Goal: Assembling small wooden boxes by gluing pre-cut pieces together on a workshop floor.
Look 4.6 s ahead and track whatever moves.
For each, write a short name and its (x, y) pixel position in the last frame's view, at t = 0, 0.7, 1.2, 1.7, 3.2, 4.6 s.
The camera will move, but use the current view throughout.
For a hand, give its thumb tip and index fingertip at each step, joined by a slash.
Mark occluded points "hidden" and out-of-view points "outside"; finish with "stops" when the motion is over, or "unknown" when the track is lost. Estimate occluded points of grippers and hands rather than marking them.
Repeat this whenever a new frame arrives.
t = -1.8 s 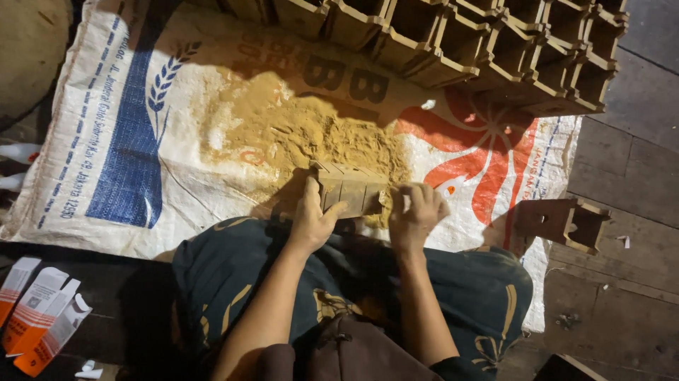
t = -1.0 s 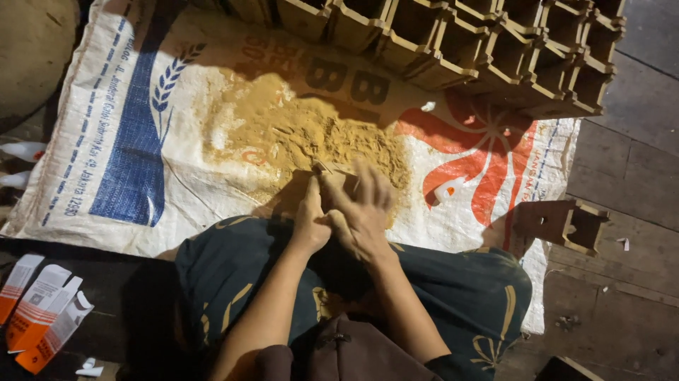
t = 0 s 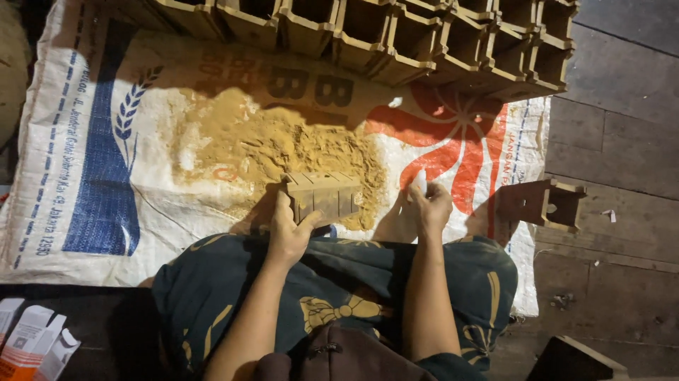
small white glue bottle: (420, 184) (348, 211) (358, 215) (337, 236) (348, 224) (330, 233)
right hand: (412, 185)/(426, 185) (342, 215)/(350, 205) (357, 222)/(367, 208) (337, 242)/(345, 229) (348, 232)/(356, 218) (336, 241)/(345, 228)

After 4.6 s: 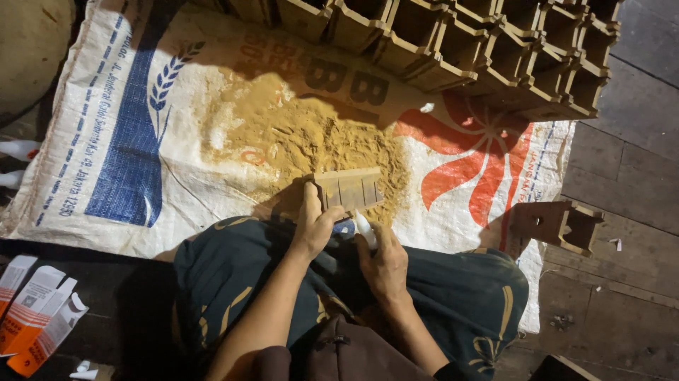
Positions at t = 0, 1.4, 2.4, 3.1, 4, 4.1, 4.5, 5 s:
small white glue bottle: (365, 229) (350, 225) (355, 238) (356, 234) (358, 234) (358, 234) (358, 234) (362, 228)
left hand: (341, 210)/(310, 182) (304, 184)/(313, 173) (306, 187)/(311, 178) (340, 216)/(318, 183) (336, 218)/(317, 186) (334, 218)/(326, 185) (336, 219)/(328, 188) (342, 216)/(332, 180)
right hand: (357, 237)/(368, 226) (349, 232)/(355, 222) (352, 245)/(361, 242) (351, 236)/(363, 239) (354, 238)/(363, 237) (355, 238)/(363, 238) (352, 240)/(360, 235) (355, 238)/(365, 227)

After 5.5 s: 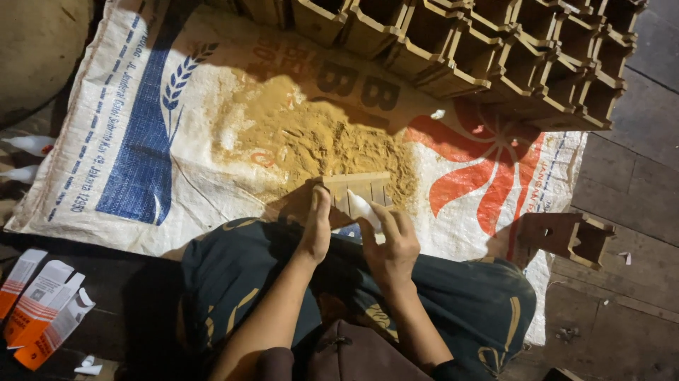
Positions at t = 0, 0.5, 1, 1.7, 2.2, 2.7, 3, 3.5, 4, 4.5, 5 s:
small white glue bottle: (364, 210) (345, 204) (343, 203) (343, 204) (350, 202) (359, 201) (367, 201) (377, 201) (384, 200) (392, 201) (411, 201)
left hand: (324, 190)/(320, 183) (321, 186)/(343, 174) (324, 185)/(345, 173) (323, 187)/(342, 171) (326, 179)/(341, 165) (318, 193)/(332, 181) (315, 191)/(320, 182) stops
right hand: (361, 218)/(372, 206) (349, 209)/(351, 200) (347, 204)/(349, 200) (346, 205)/(347, 198) (356, 206)/(357, 200) (365, 207)/(366, 199) (371, 207)/(374, 199) (380, 207)/(383, 201) (387, 208)/(391, 199) (394, 205)/(397, 199) (408, 204)/(415, 198)

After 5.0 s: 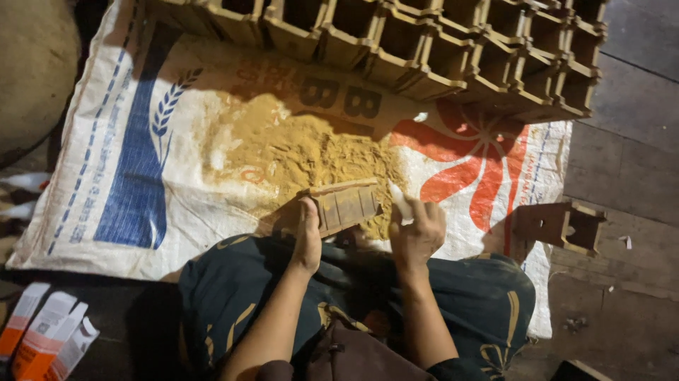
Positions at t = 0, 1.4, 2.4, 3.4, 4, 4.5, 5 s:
small grooved wooden box: (344, 206) (329, 200) (205, 252) (252, 181) (302, 183) (321, 193) (323, 196)
small white glue bottle: (401, 203) (428, 214) stops
left hand: (308, 203)/(308, 194) (335, 228)/(303, 194) (232, 264)/(163, 251) (224, 192)/(209, 184) (313, 211)/(280, 172) (325, 221)/(301, 184) (326, 221)/(307, 193)
right hand: (399, 207)/(405, 200) (422, 210)/(435, 202) (342, 317)/(333, 298) (331, 199)/(335, 165) (365, 195)/(367, 188) (356, 209)/(361, 192) (353, 208)/(359, 200)

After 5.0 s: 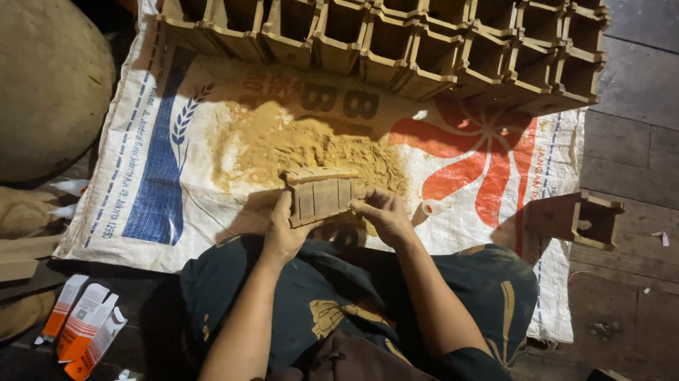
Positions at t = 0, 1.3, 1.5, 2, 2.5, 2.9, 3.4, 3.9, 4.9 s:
small grooved wooden box: (320, 195) (324, 199) (323, 196) (296, 183) (309, 186) (322, 194) (322, 195) (321, 194) (305, 181)
left hand: (325, 220)/(306, 193) (326, 222)/(309, 201) (328, 221)/(310, 199) (304, 207)/(280, 179) (307, 211)/(287, 185) (311, 219)/(292, 195) (316, 219)/(295, 189) (322, 221)/(299, 189) (309, 205)/(280, 180)
right hand: (349, 205)/(355, 198) (343, 219)/(360, 197) (351, 209)/(369, 193) (359, 190)/(364, 171) (351, 197)/(351, 193) (340, 215)/(359, 193) (339, 211)/(359, 189) (332, 211)/(353, 193) (338, 192)/(341, 195)

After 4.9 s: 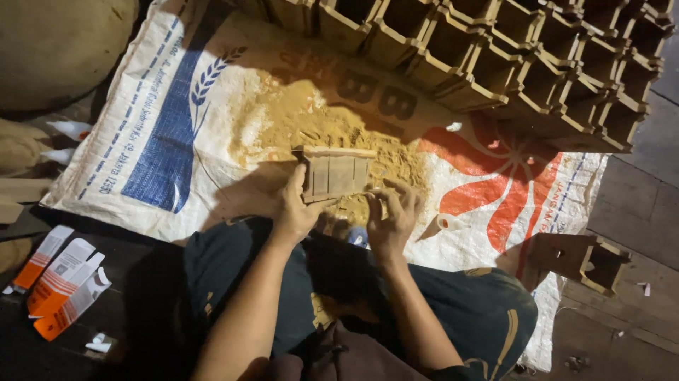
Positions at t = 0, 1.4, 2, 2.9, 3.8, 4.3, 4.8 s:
small grooved wooden box: (335, 174) (328, 165) (342, 171) (343, 173) (350, 178) (349, 180) (353, 183)
left hand: (335, 199)/(309, 167) (334, 194)/(304, 155) (333, 192)/(318, 160) (322, 195)/(311, 165) (327, 200)/(319, 163) (325, 201)/(323, 166) (327, 203)/(326, 174)
right hand: (368, 192)/(371, 195) (365, 188)/(371, 191) (320, 223)/(320, 196) (382, 207)/(382, 209) (319, 221)/(322, 192) (330, 224)/(330, 195) (318, 230)/(315, 200)

